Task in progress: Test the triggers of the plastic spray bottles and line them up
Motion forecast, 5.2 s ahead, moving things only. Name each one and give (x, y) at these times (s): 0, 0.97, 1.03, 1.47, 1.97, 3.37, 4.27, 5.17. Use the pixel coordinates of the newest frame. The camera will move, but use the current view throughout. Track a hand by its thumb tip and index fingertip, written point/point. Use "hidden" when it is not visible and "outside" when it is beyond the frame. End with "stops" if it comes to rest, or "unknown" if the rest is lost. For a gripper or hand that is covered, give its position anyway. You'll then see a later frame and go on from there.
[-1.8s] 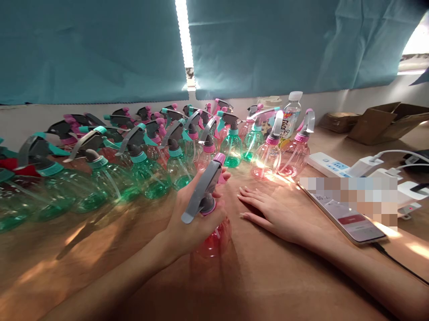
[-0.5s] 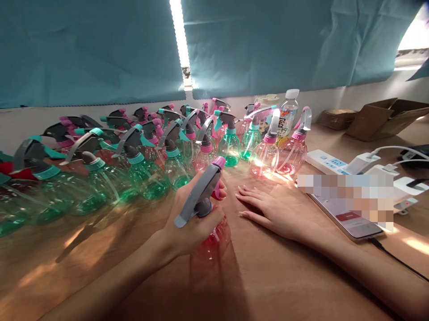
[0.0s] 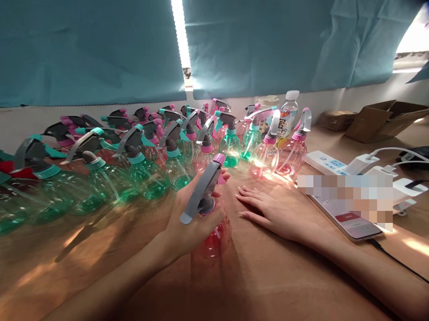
pink spray bottle with grey head: (210, 214) (210, 214) (210, 214) (210, 215) (210, 218) (230, 202) (241, 155) (237, 151)
left hand: (222, 201)/(231, 175) (223, 200)/(227, 173) (223, 200)/(227, 173) (222, 205)/(231, 191) (220, 208)/(224, 196) (239, 185)/(241, 172) (243, 169)/(235, 151) (231, 211)/(236, 198)
right hand: (242, 214)/(234, 197) (242, 215)/(233, 197) (242, 215)/(233, 197) (241, 215)/(234, 197) (241, 215)/(234, 196) (240, 237)/(230, 188) (235, 173)/(244, 155) (243, 169)/(248, 153)

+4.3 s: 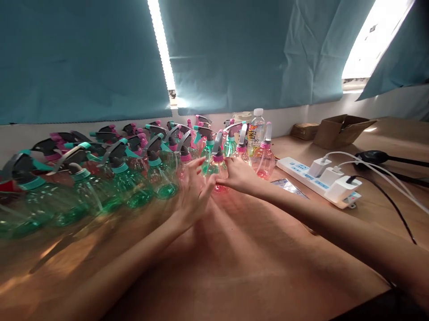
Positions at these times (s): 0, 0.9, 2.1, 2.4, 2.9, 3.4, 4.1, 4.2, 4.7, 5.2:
pink spray bottle with grey head: (242, 149) (242, 149) (245, 158) (246, 170) (212, 199) (175, 207) (173, 205) stops
left hand: (214, 175)/(207, 160) (205, 213)/(209, 201) (235, 178)/(233, 170) (253, 167)/(239, 147) (219, 185)/(221, 174) (190, 193)/(199, 173) (183, 198)/(193, 189) (183, 199)/(190, 194) (187, 195)/(196, 184) (189, 193)/(197, 182)
right hand: (213, 180)/(221, 164) (219, 176)/(224, 162) (233, 163)/(246, 161) (235, 179)/(242, 169) (213, 235)/(211, 192) (215, 223)/(214, 201) (218, 224)/(216, 202) stops

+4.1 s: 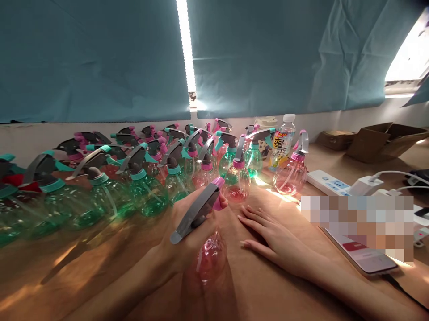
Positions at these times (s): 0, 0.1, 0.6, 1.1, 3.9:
left hand: (212, 219)/(223, 207) (212, 220)/(219, 214) (216, 214)/(225, 202) (218, 212)/(226, 199) (214, 215)/(215, 214)

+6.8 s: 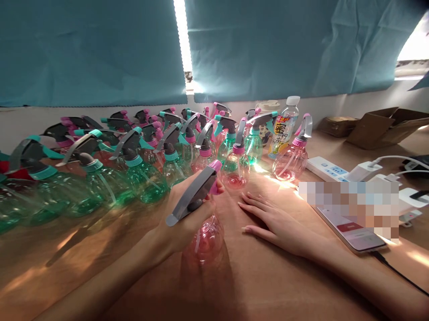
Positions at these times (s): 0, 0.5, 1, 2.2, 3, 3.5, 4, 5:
left hand: (210, 201)/(218, 197) (207, 201)/(213, 198) (210, 201)/(219, 187) (215, 205)/(217, 184) unknown

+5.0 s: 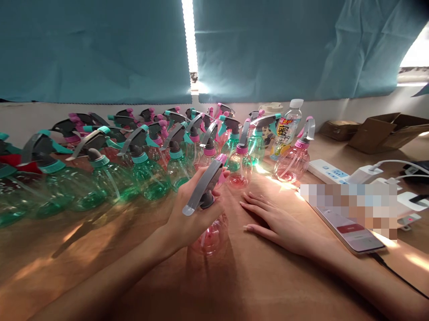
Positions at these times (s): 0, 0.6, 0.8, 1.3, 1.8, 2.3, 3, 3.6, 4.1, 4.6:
pink spray bottle with grey head: (210, 209) (210, 207) (210, 207) (211, 209) (222, 203) (280, 194) (289, 171) (268, 151) stops
pink spray bottle with grey head: (296, 152) (296, 152) (296, 152) (296, 152) (296, 152) (296, 152) (296, 152) (296, 152) (295, 149) (280, 166)
left hand: (220, 200)/(228, 176) (219, 199)/(221, 196) (220, 197)/(221, 192) (219, 196)/(221, 188) (234, 188)/(236, 177) (289, 182)/(288, 166) (267, 207)/(264, 184) (259, 219)/(268, 207) (266, 217)/(273, 207) (278, 224)/(290, 216)
right hand: (246, 230)/(239, 204) (246, 230)/(238, 203) (246, 230)/(239, 203) (246, 231)/(239, 204) (254, 237)/(244, 206) (270, 230)/(268, 187) (276, 190)/(283, 169) (258, 164)/(268, 149) (305, 150)/(308, 152) unknown

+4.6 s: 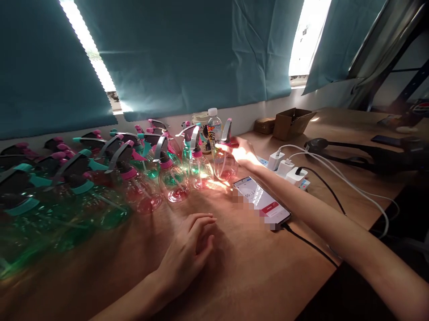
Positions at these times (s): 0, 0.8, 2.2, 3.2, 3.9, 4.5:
pink spray bottle with grey head: (208, 175) (161, 234) (133, 256) (126, 257) (133, 244) (133, 246)
left hand: (208, 235)/(216, 224) (159, 233)/(155, 199) (125, 242)/(139, 214) (117, 243)/(126, 237) (128, 231)/(136, 207) (130, 231)/(135, 207)

